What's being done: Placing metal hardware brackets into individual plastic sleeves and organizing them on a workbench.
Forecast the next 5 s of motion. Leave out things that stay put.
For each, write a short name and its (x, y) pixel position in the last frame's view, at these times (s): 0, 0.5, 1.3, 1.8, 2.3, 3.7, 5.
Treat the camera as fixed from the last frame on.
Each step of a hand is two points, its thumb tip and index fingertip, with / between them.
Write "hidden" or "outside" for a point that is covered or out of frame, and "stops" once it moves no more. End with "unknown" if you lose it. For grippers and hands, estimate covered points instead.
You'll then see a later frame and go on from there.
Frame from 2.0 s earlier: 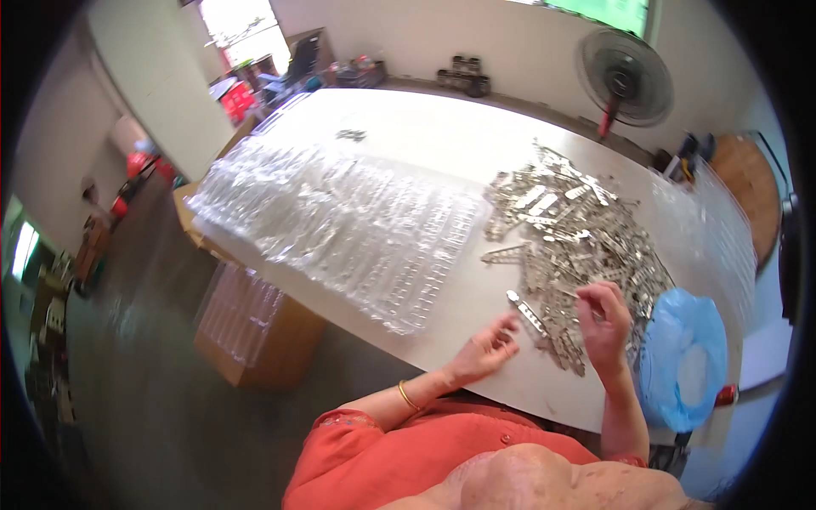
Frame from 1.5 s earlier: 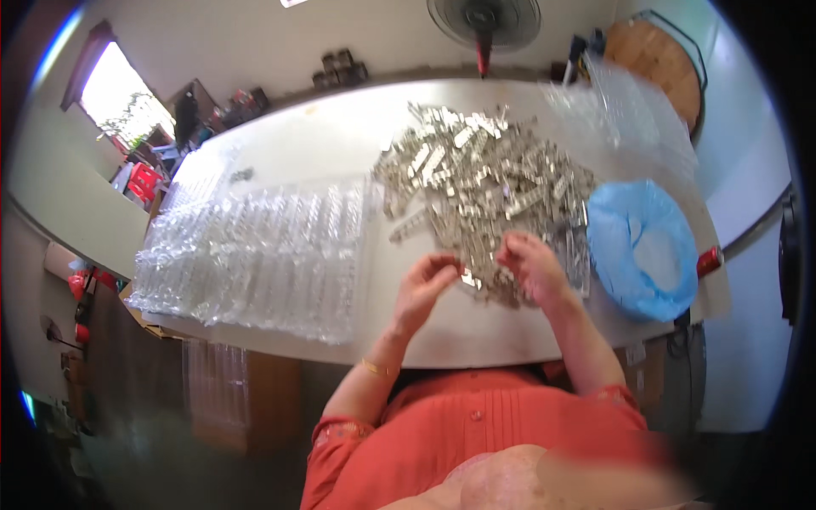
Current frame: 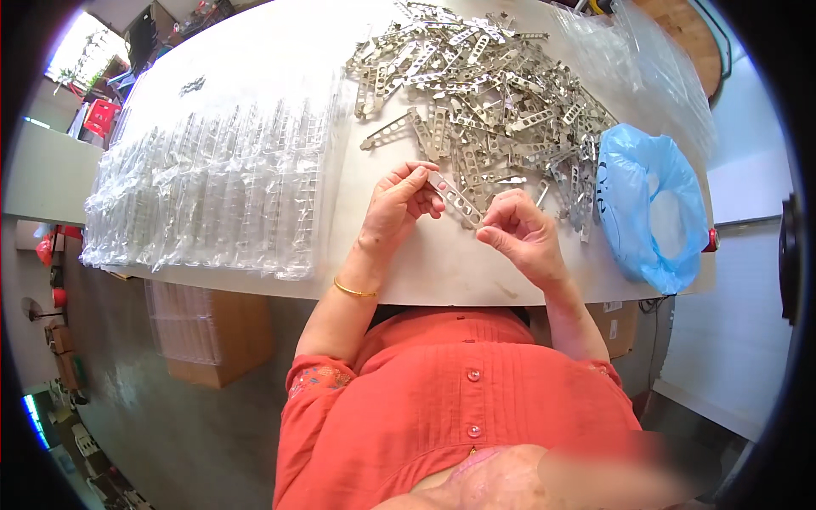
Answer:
perforated metal bracket: (454, 199) (449, 194) (446, 190) (454, 185) (447, 196) (426, 182) (441, 202)
perforated metal bracket: hidden hidden hidden hidden hidden (485, 154) (468, 184)
left hand: (422, 169)/(438, 167) (429, 177)/(442, 160) (430, 177)/(436, 157) (418, 168)/(429, 161) (427, 172)/(438, 172) (410, 165)/(419, 173) (433, 176)/(434, 183)
right hand: (483, 234)/(491, 224) (471, 240)/(482, 231) (472, 233)/(477, 224) (501, 200)/(495, 204) (458, 230)/(464, 215) (512, 171)/(507, 174) (478, 209)/(475, 201)

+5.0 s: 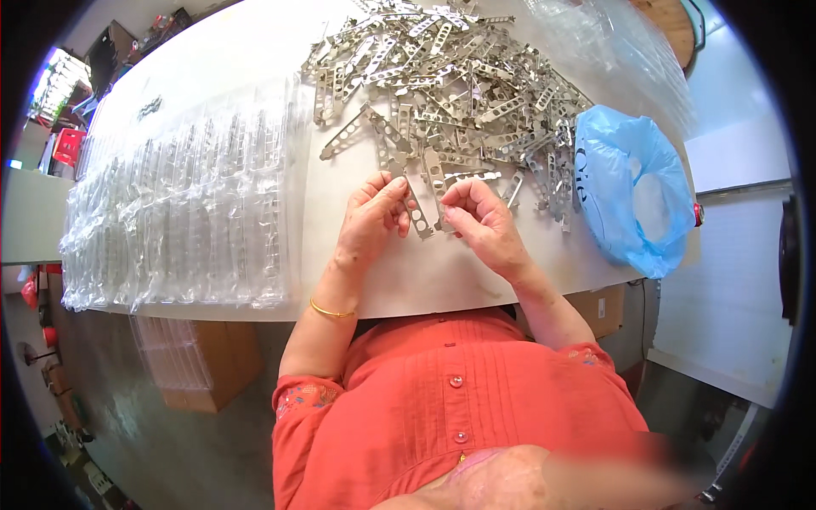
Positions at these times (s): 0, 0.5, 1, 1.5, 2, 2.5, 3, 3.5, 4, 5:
perforated metal bracket: (439, 186) (439, 191) (439, 192) (440, 191) (440, 190) (443, 193) (437, 194) (425, 209) (433, 205) (441, 200)
left hand: (401, 181)/(403, 188) (402, 181)/(405, 190) (400, 181)/(405, 191) (398, 182)/(406, 190) (399, 183)/(406, 190) (398, 181)/(407, 190) (399, 184)/(409, 192) (412, 188)/(423, 197) (415, 190)/(421, 194) (411, 188)/(416, 196)
right hand: (451, 211)/(448, 204) (453, 212)/(449, 205) (454, 210)/(450, 203) (456, 211)/(451, 204) (455, 212)/(451, 205) (461, 202)/(458, 196) (452, 214)/(450, 206) (438, 226)/(438, 224) (438, 220)/(440, 221) (449, 213)/(452, 217)

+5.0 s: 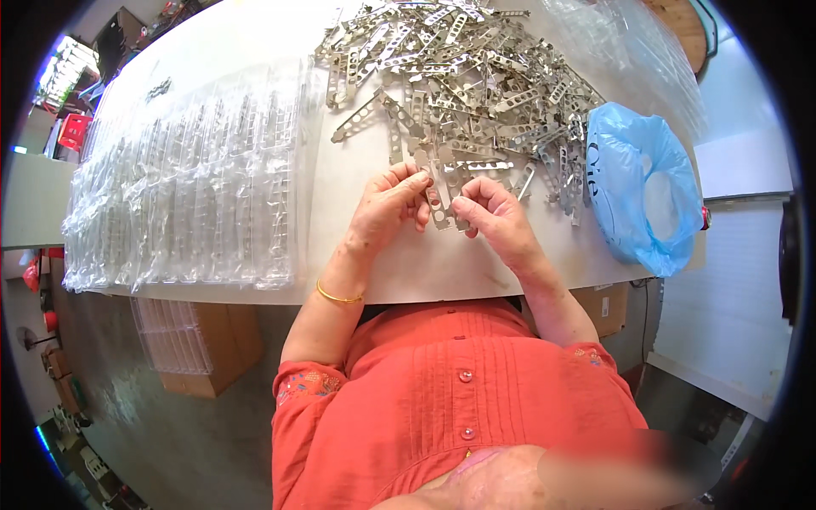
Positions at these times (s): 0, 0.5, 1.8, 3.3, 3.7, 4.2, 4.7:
perforated metal bracket: (432, 195) (433, 198) (436, 205) (445, 215) (429, 202) (437, 200) (437, 201)
perforated metal bracket: (453, 186) (447, 188) (449, 193) (458, 212) (453, 203) (451, 193) (450, 194)
left hand: (422, 174)/(427, 182) (425, 178)/(431, 184) (426, 182)/(434, 186) (438, 181)/(449, 190) (428, 183)/(427, 162) (431, 187)/(424, 156) (434, 189)/(429, 159)

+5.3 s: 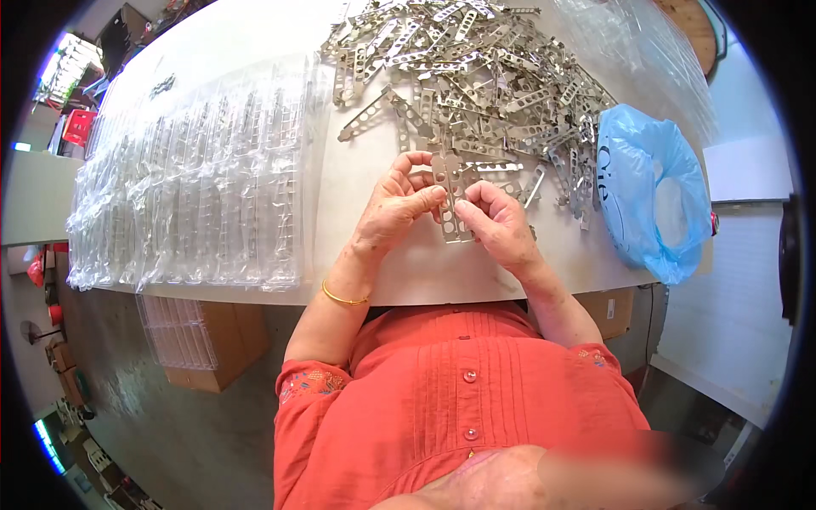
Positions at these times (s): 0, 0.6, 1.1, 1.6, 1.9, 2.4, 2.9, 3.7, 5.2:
left hand: (442, 190)/(437, 159) (442, 191)/(435, 159) (444, 192)/(438, 161) (440, 196)/(435, 160) (447, 193)/(441, 160) (440, 188)/(434, 166) (436, 185)/(428, 174) (441, 186)/(442, 180) (441, 188)/(443, 185)
right hand: (461, 205)/(464, 211) (462, 207)/(463, 211) (461, 209)/(464, 213) (459, 208)/(465, 214) (465, 205)/(470, 211) (477, 198)/(479, 202) (464, 208)/(462, 210) (465, 208)/(460, 210) (455, 214)/(449, 218)

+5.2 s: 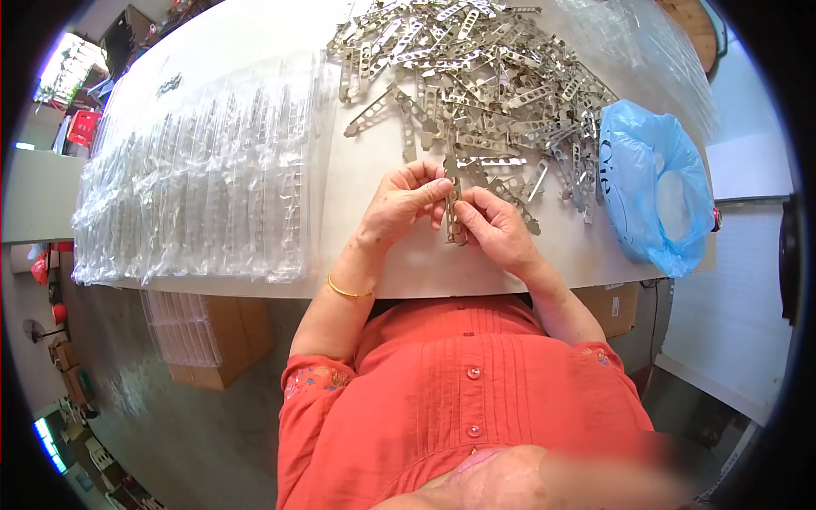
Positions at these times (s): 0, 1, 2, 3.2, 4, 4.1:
perforated metal bracket: (451, 200) (453, 210) (464, 200) (447, 172) stops
left hand: (446, 181)/(447, 179) (454, 190)/(457, 191) (475, 213)/(476, 208) (448, 180)/(457, 188) stops
right hand: (460, 208)/(454, 212) (467, 199)/(462, 205) (484, 185)/(479, 184) (476, 201)/(472, 188) (463, 224)/(453, 208) (464, 224)/(453, 208)

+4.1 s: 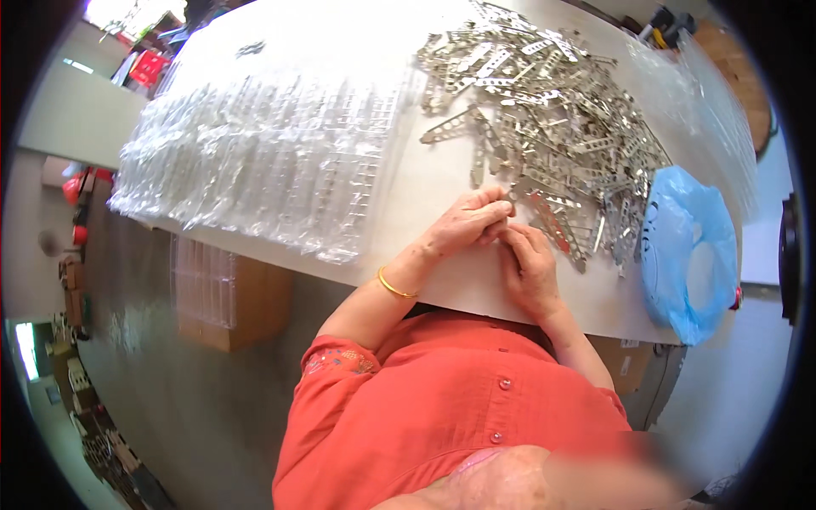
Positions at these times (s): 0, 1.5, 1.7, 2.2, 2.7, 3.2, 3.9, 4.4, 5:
perforated metal bracket: (506, 201) (499, 196) (500, 197) (501, 196) (497, 196) (500, 197) (470, 172) (468, 171) (479, 173)
clear plastic sleeve: hidden hidden hidden hidden (723, 253) (530, 215) (539, 196) (534, 198) (540, 197)
left hand: (510, 204)/(514, 213) (497, 206)/(498, 214) (498, 205)/(499, 213) (497, 204)/(498, 213) (496, 204)/(497, 211) (509, 208)/(509, 208) (487, 182)/(485, 189) (483, 179)/(484, 189) (493, 182)/(493, 189)
right hand: (511, 250)/(505, 233) (685, 246)/(688, 241) (702, 262)/(706, 259) (702, 260)/(705, 265) (720, 264)/(723, 272) (545, 222)/(558, 221) (589, 210)/(593, 198) (584, 216)/(591, 205) (589, 205)/(593, 196)

